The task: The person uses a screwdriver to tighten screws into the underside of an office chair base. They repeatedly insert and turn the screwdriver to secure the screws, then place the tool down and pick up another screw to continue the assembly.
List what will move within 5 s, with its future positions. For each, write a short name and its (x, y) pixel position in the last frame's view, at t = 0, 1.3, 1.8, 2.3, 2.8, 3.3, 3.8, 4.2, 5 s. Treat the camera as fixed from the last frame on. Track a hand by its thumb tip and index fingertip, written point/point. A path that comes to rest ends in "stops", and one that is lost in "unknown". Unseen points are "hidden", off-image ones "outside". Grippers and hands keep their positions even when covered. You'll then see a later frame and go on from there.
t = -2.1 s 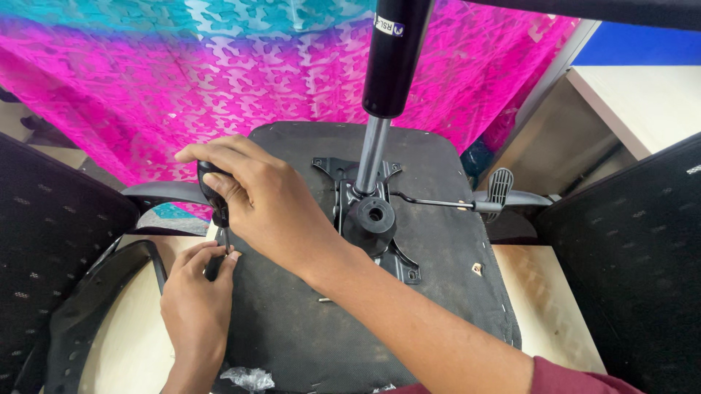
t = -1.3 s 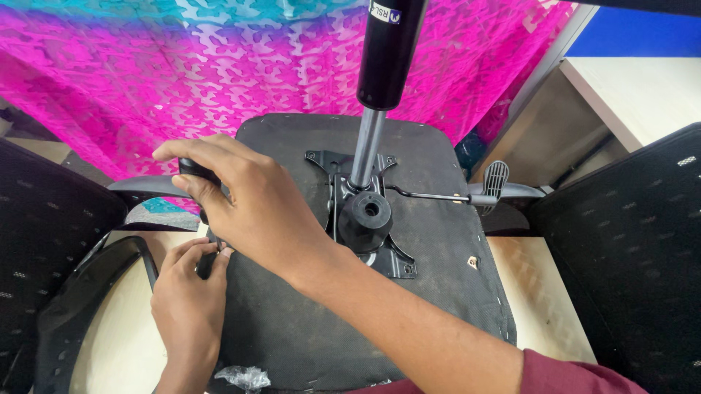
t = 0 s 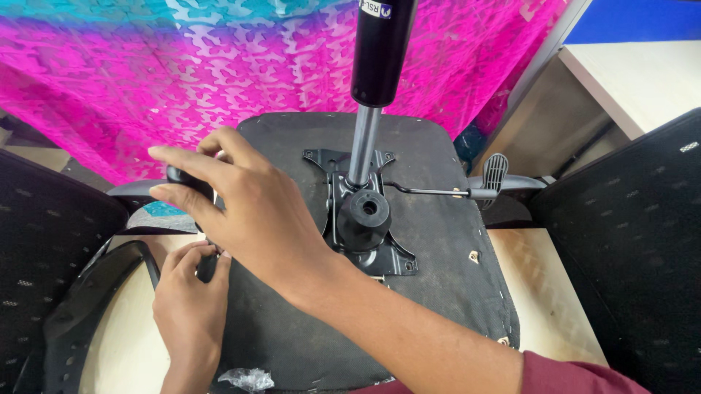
black-handled screwdriver: (198, 199) (190, 198) (207, 202) (211, 206) (212, 201) (212, 188) (212, 209) (215, 203) (208, 199)
left hand: (225, 256)/(213, 253) (203, 234)/(188, 196) (216, 223)/(183, 192) (228, 213)/(187, 171) (230, 216)/(211, 163) (222, 216)/(190, 180) (234, 213)/(190, 173) (235, 217)/(200, 167) (227, 215)/(206, 174)
right hand: (163, 203)/(161, 159) (166, 205)/(160, 136) (195, 206)/(193, 165) (197, 188)/(197, 147) (187, 166)/(180, 113) (191, 200)/(197, 129) (200, 183)/(192, 134) (202, 169)/(202, 119) (192, 168)/(187, 123)

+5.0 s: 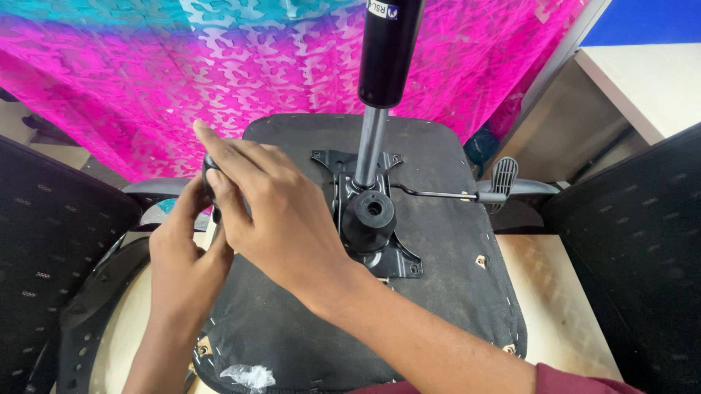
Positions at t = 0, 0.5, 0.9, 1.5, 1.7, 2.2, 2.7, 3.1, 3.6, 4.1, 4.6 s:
black-handled screwdriver: (214, 195) (220, 181) (219, 182) (202, 201) (198, 189) (212, 188) (207, 187) (211, 183) (212, 185) (223, 183) (223, 185)
left hand: (233, 211)/(213, 170) (232, 209)/(205, 169) (231, 214)/(200, 177) (225, 220)/(189, 182) (221, 223)/(197, 174) (222, 213)/(181, 178) (233, 218)/(196, 178) (231, 215)/(197, 172) (229, 208)/(208, 172) (231, 207)/(199, 168) (235, 210)/(189, 169)
right hand: (198, 164)/(194, 119) (196, 179)/(196, 118) (200, 189)/(199, 133) (176, 210)/(159, 167) (187, 189)/(168, 131) (209, 210)/(205, 162) (188, 191)/(177, 133) (190, 188)/(187, 131) (194, 167)/(192, 107) (193, 184)/(216, 104) (217, 201)/(218, 153)

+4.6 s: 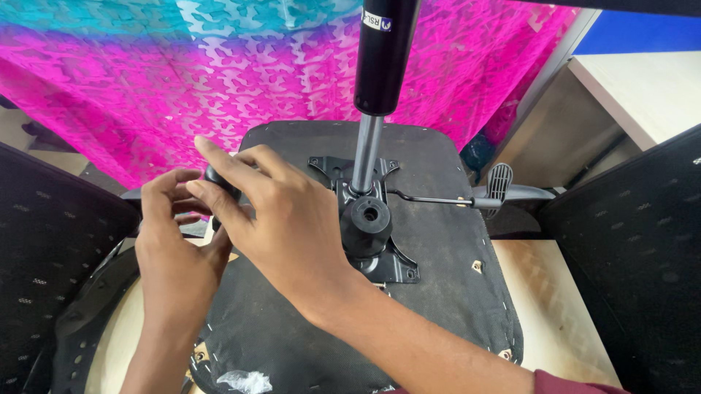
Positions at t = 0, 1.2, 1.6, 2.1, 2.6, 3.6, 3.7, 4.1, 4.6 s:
black-handled screwdriver: (220, 190) (214, 195) (214, 199) (213, 203) (216, 201) (214, 203) (212, 203) (208, 202) (215, 196)
left hand: (232, 215)/(187, 175) (235, 220)/(183, 168) (237, 222)/(189, 178) (235, 221)/(207, 174) (233, 223)/(211, 184) (230, 217)/(186, 178) (229, 221)/(203, 179) (226, 226)/(200, 176) (229, 218)/(204, 174)
right hand: (214, 207)/(216, 160) (200, 206)/(198, 152) (200, 207)/(195, 156) (201, 188)/(192, 130) (205, 188)/(199, 140) (203, 202)/(196, 151) (197, 189)/(185, 126) (189, 186)/(180, 129) (205, 181)/(202, 122)

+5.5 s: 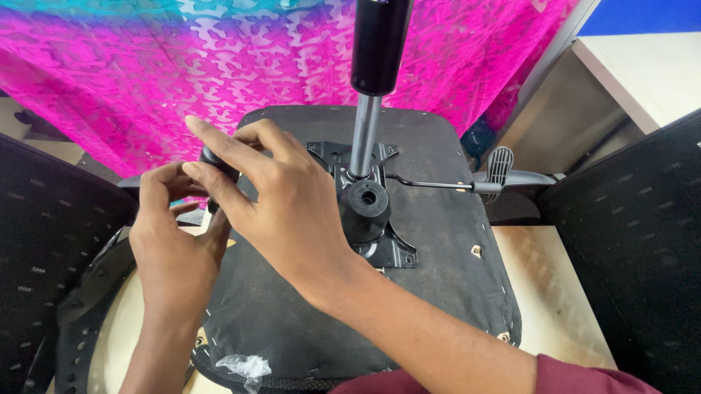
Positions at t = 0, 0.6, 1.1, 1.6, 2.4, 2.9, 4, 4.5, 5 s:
left hand: (228, 200)/(185, 164) (224, 202)/(197, 160) (223, 206)/(186, 171) (235, 216)/(187, 161) (233, 205)/(191, 161) (228, 203)/(192, 150) (224, 200)/(205, 156) (222, 200)/(200, 159) (228, 197)/(188, 171)
right hand: (210, 187)/(207, 136) (187, 160)/(182, 96) (192, 192)/(185, 130) (186, 172)/(161, 103) (198, 174)/(180, 112) (199, 164)/(189, 112) (192, 157)/(175, 89) (199, 159)/(195, 99) (186, 182)/(174, 117)

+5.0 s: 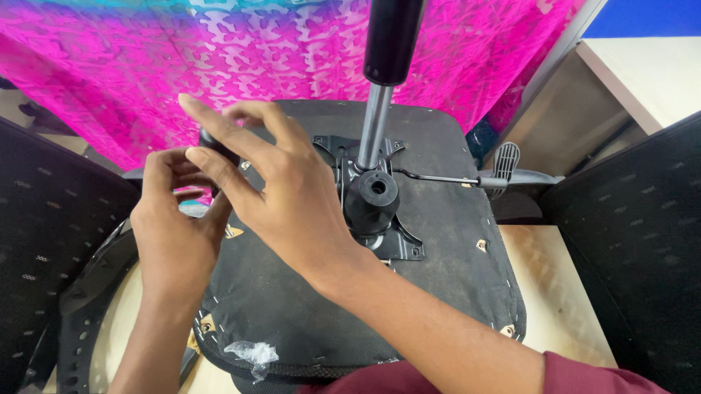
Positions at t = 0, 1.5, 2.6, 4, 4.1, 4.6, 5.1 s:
black-handled screwdriver: (217, 164) (220, 164) (206, 170) (199, 165) stops
left hand: (233, 185)/(194, 159) (237, 182)/(216, 144) (228, 186)/(179, 138) (215, 186)/(192, 145) (216, 181)/(175, 147) (214, 180)/(171, 141) (224, 183)/(177, 140)
right hand: (196, 164)/(186, 98) (208, 144)/(198, 78) (183, 161)/(169, 102) (168, 140)/(152, 92) (176, 154)/(159, 100) (191, 175)/(175, 124) (164, 147)/(153, 96)

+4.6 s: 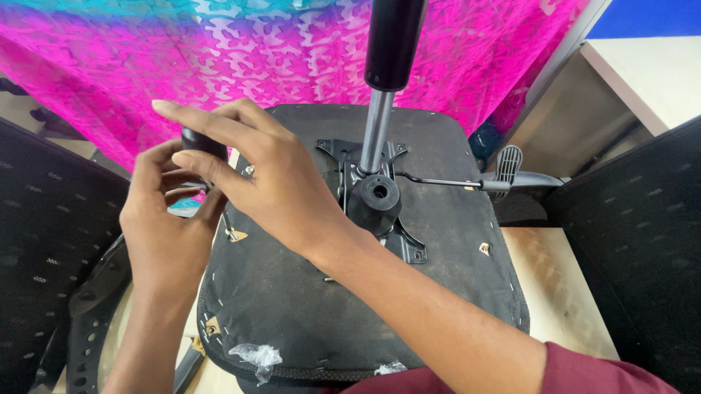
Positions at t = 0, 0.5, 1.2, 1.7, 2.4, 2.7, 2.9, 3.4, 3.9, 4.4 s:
black-handled screwdriver: (210, 171) (209, 175) (248, 152) (300, 124) (277, 125) (265, 114) (257, 119) stops
silver screw: (229, 231) (228, 234) (230, 234) (296, 236) (333, 284) stops
left hand: (224, 184)/(183, 146) (234, 187)/(189, 145) (242, 237)/(231, 234) (302, 250)/(290, 242) (281, 171)/(257, 148) (268, 133)/(258, 108) (259, 141)/(251, 116) (263, 141)/(254, 118) (265, 142)/(253, 116) (260, 131)/(255, 112)
right hand: (202, 179)/(188, 130) (177, 153)/(167, 104) (248, 110)/(239, 72) (312, 78)/(312, 50) (270, 93)/(278, 66) (261, 90)/(262, 67) (256, 100)/(253, 76) (251, 94)/(252, 73) (252, 91)/(250, 69) (251, 94)/(235, 68)

